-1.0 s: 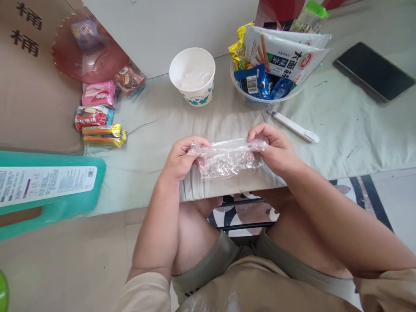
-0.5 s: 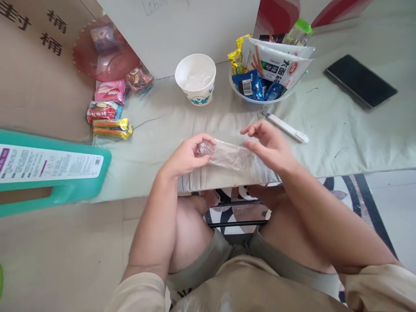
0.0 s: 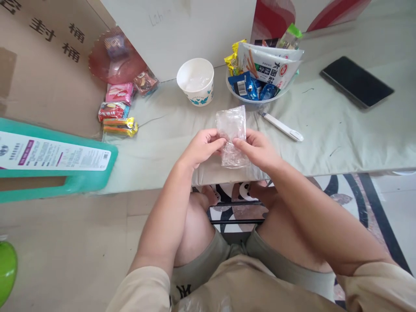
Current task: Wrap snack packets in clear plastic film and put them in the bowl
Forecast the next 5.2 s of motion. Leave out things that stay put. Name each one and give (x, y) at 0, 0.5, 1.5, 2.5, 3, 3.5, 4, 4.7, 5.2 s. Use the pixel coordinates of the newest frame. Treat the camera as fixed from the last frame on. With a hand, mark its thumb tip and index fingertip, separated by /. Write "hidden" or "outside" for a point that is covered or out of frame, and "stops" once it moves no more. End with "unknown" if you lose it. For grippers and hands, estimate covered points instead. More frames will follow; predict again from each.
clear plastic film: (232, 137) (219, 146) hidden hidden hidden hidden hidden hidden hidden
yellow snack packet in clear film: (120, 127) (120, 127) hidden (117, 139) (213, 130) (209, 114) (215, 123) (211, 124) (217, 141)
white utility knife: (282, 127) (282, 127) (282, 127) (282, 127) (282, 127) (269, 130) (231, 132) (253, 126) (260, 125)
left hand: (231, 142)/(229, 140) (211, 135)/(212, 141) (196, 85)/(202, 81) (130, 143)/(121, 129) (206, 128)/(202, 123) (202, 109)/(207, 110) (213, 116)/(214, 116) (203, 126)/(195, 125) (211, 139)/(211, 135)
right hand: (228, 142)/(229, 142) (230, 139)/(229, 145) (215, 135)/(209, 126) (205, 151)/(201, 145) (225, 142)/(228, 134) (268, 131)/(268, 131) (231, 135)/(230, 144) (253, 130)/(251, 126) (242, 152)/(231, 153)

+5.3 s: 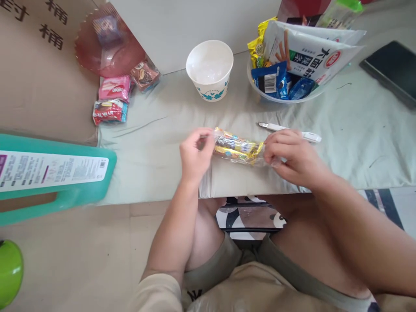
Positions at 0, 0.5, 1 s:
yellow snack packet in clear film: (237, 147) (251, 149) (247, 150)
left hand: (210, 136)/(211, 137) (221, 156)/(220, 144) (206, 132)/(202, 137)
right hand: (271, 159)/(266, 164) (285, 149)/(283, 139) (307, 131)/(302, 132)

